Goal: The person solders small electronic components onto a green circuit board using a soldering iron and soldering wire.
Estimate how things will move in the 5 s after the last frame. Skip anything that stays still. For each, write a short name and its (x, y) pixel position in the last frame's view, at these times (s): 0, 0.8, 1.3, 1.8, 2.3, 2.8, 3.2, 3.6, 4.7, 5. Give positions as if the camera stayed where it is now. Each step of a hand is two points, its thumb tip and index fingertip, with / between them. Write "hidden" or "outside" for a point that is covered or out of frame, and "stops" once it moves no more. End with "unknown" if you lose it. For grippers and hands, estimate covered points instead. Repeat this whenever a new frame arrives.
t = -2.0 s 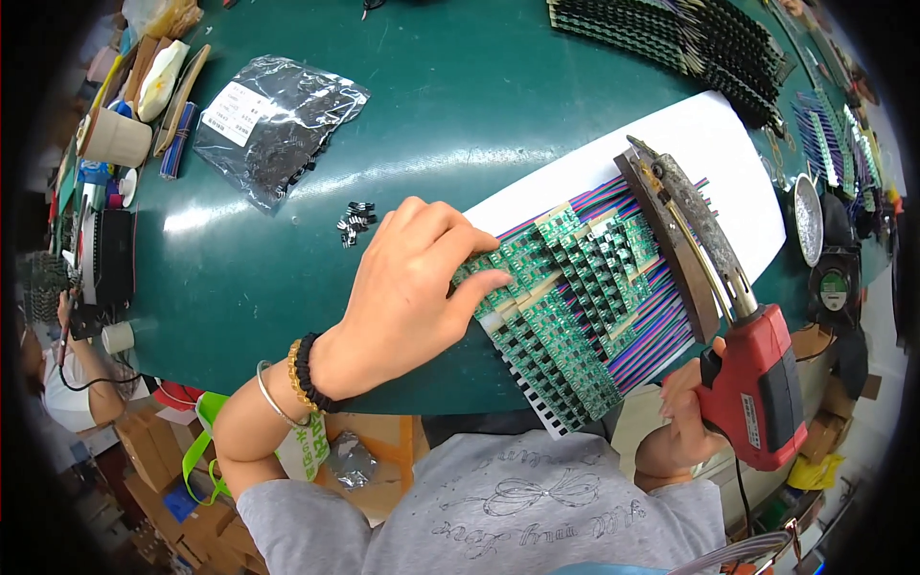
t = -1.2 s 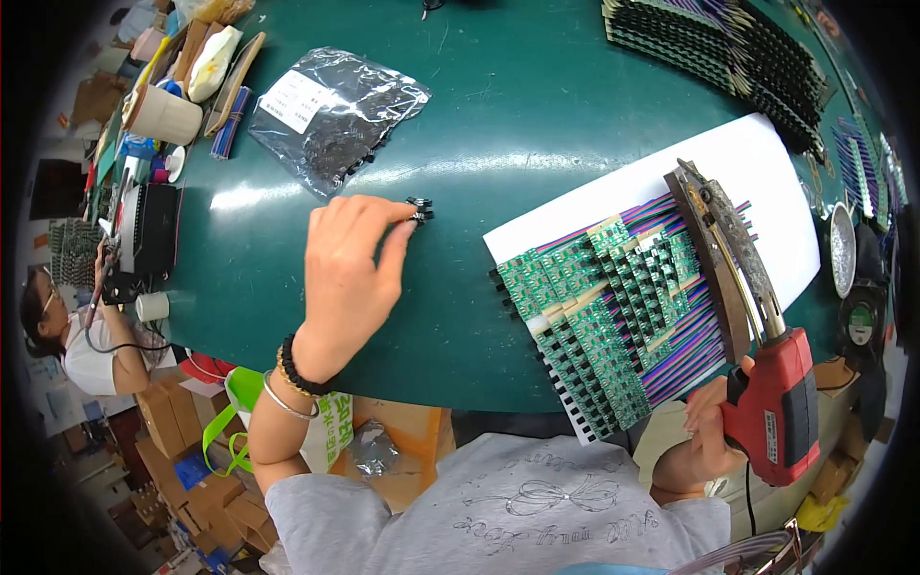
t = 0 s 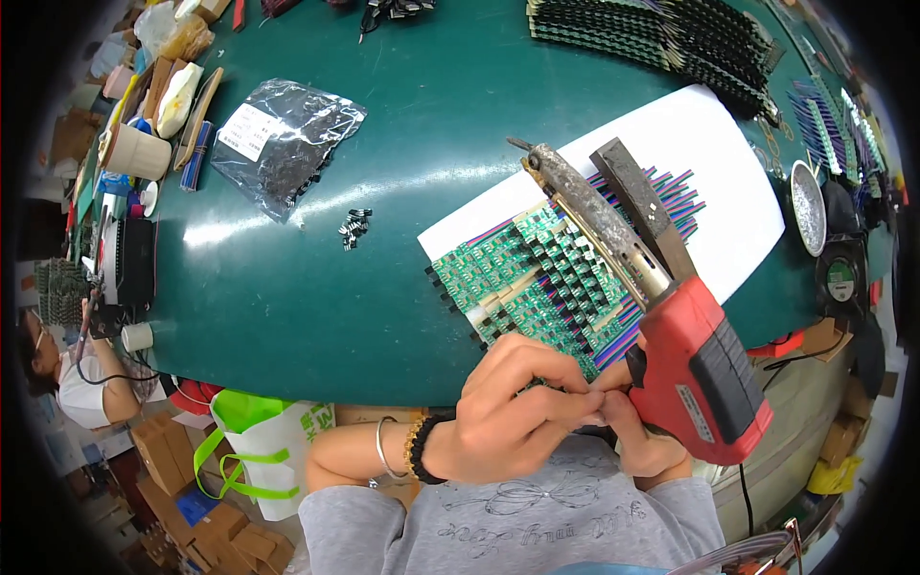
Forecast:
red soldering gun: (676, 323) (671, 321) (686, 376) (682, 375) (693, 362) (689, 381) (676, 394) (660, 381) (722, 364) (740, 358)
small black component: (598, 398) (520, 316) (474, 269) (480, 283) (484, 293) (479, 270) (479, 272) (480, 270) (448, 265) (462, 250)
left hand: (589, 411)/(589, 395) (493, 337)/(501, 320) (465, 278)/(460, 268) (465, 289)/(464, 275) (467, 301)/(471, 286) (463, 286)/(464, 271) (464, 283)/(466, 269) (465, 281)/(467, 267) (436, 280)/(435, 267) (447, 263)/(444, 254)
right hand: (585, 409)/(585, 386) (609, 399)/(600, 395) (668, 491)/(658, 364) (694, 471)/(655, 376) (699, 462)/(664, 351) (701, 479)/(667, 379) (692, 491)/(653, 404) (652, 447)/(652, 406) (695, 458)/(680, 378) (671, 437)/(701, 367)

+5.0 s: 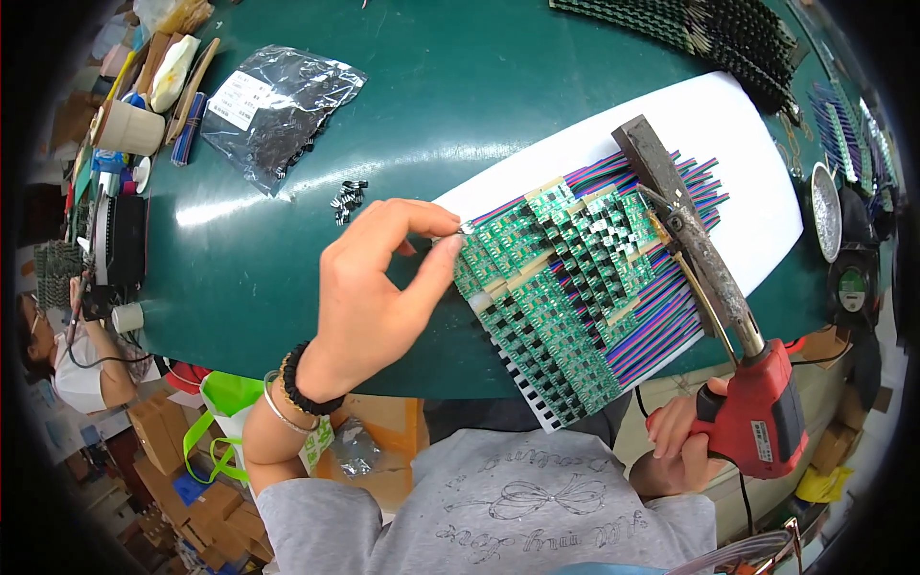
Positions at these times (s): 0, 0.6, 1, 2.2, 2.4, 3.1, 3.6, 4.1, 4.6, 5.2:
red soldering gun: (755, 362) (761, 351) (768, 353) (753, 356) (755, 355) (753, 357) (751, 359) (737, 368) (713, 375) (696, 334)
small black component: hidden hidden hidden hidden hidden hidden hidden (391, 254) (458, 309) (592, 425)
left hand: (446, 242)/(443, 232) (425, 247)/(422, 223) (480, 237)/(468, 226) (468, 286)/(461, 238) (467, 290)/(462, 238) (455, 288)/(456, 237) (451, 293)/(450, 242) (378, 276)/(368, 256) (436, 323)/(431, 316) (551, 436)/(567, 418)
right hand: (678, 441)/(714, 369) (712, 433)/(721, 352) (715, 429)/(729, 356) (691, 431)/(720, 363) (690, 433)/(721, 363) (690, 436)/(715, 362) (687, 437)/(714, 365) (683, 447)/(701, 371) (635, 441)/(658, 387) (599, 415)/(630, 365)

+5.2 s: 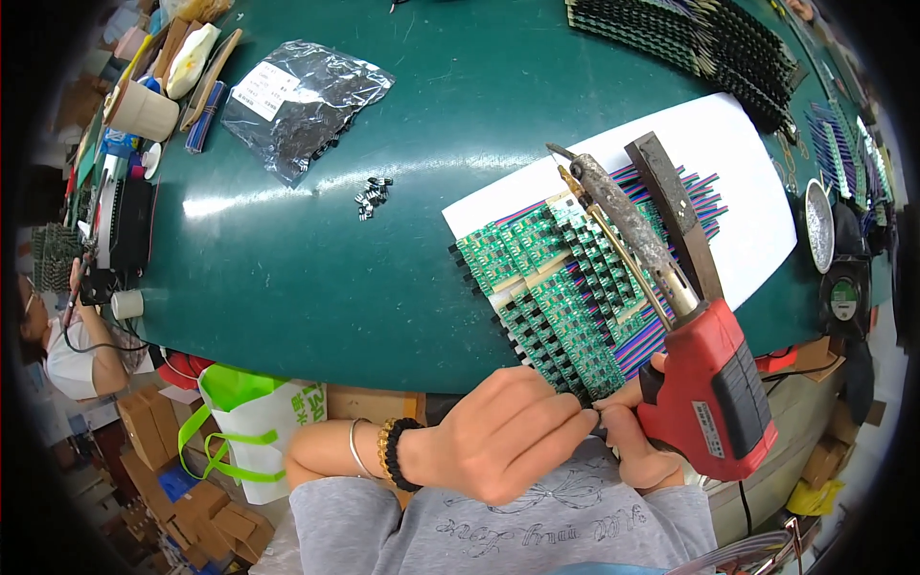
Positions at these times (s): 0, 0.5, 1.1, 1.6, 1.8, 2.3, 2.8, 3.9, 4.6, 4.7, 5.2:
red soldering gun: (693, 333) (696, 353) (661, 398) (656, 391) (656, 391) (651, 386) (648, 384) (644, 386) (648, 387) (651, 385) (658, 387)
small black component: (598, 418) (468, 267) (471, 259) (471, 256) (472, 257) (472, 256) (471, 256) hidden hidden hidden hidden
left hand: (559, 430)/(576, 410) (449, 280)/(447, 269) (454, 269)/(450, 261) (454, 266)/(450, 261) (455, 269)/(456, 256) (455, 266)/(458, 255) (450, 265)/(455, 253) (446, 263)/(453, 256) unknown
right hand: (602, 411)/(633, 362) (626, 434)/(641, 365) (668, 489)/(637, 417) (647, 478)/(626, 455) (643, 474)/(624, 451) (631, 468)/(620, 442) (623, 464)/(620, 433) (613, 461)/(632, 411) (614, 455)/(633, 415) (613, 450)/(631, 414) (616, 447)/(629, 427)

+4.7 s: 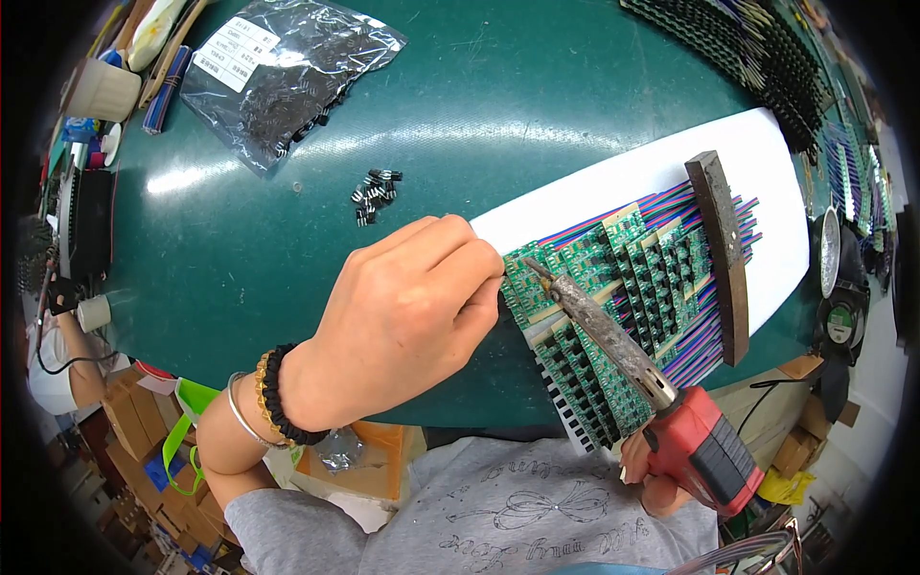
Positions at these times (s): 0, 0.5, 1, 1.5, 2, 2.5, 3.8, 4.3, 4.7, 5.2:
red soldering gun: (670, 407) (674, 406) (676, 405) (659, 407) (651, 404) (652, 407) (659, 407) (662, 407) (675, 409) (692, 399)
right hand: (627, 469)/(648, 435) (629, 463)/(643, 445) (633, 467)/(641, 462) (645, 482)/(636, 468) (640, 497)/(629, 470) (645, 497)/(631, 472) (659, 510)/(641, 481) (654, 499)/(633, 469) (668, 502)/(635, 449) (688, 493)/(669, 394)

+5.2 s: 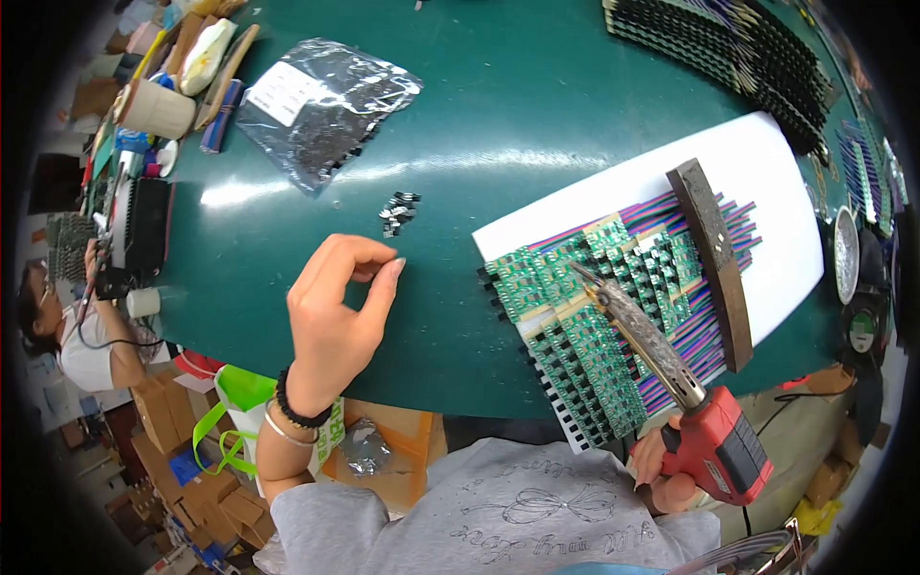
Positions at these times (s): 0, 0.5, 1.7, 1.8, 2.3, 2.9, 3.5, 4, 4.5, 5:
red soldering gun: (694, 407) (696, 397) (661, 371) (670, 365) (667, 379) (689, 424) (663, 415) (658, 425) (661, 421) (670, 429)
small black component: hidden (397, 228) (601, 432) (604, 439) (562, 375) (505, 292) stops
left hand: (388, 266)/(381, 257) (389, 240)/(386, 228) (573, 441)/(589, 431) (572, 447)/(590, 435) (526, 430)/(547, 411) (486, 298)/(487, 291) (487, 297)/(492, 291) stops
right hand: (686, 503)/(674, 403) (687, 489)/(671, 398) (595, 453)/(600, 415) (601, 452)/(599, 433) (604, 457)/(604, 447) (649, 513)/(648, 429) (626, 498)/(634, 482) (607, 502)/(641, 457) (607, 500)/(637, 459) (615, 495)/(635, 478)

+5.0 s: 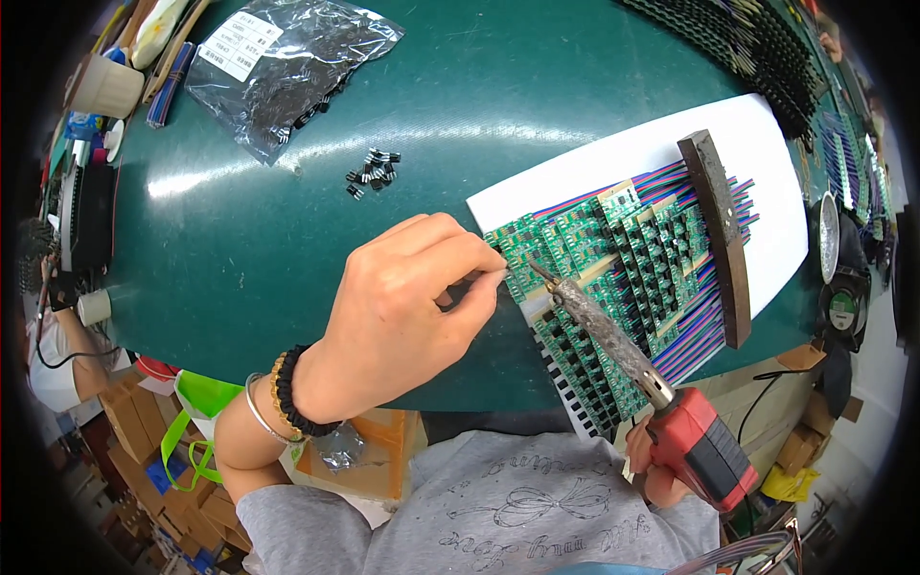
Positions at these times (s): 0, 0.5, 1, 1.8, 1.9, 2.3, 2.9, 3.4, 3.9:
red soldering gun: (667, 407) (657, 402) (665, 403) (658, 402) (658, 401) (648, 400) (673, 405) (838, 330) (832, 362)
left hand: (482, 270)/(490, 262) (481, 269)/(488, 262) (483, 269)/(491, 261) (478, 270)/(479, 263) (482, 270)/(483, 263) (481, 270)/(488, 262) (476, 262)/(481, 258) (437, 276)/(439, 269) (481, 259)/(490, 233)
right hand: (617, 478)/(635, 458) (612, 495)/(640, 432) (620, 470)/(631, 462) (620, 464)/(632, 455) (616, 477)/(634, 452) (610, 492)/(635, 426) (637, 456)/(640, 452) (817, 346)/(815, 333) (804, 407)/(807, 356)

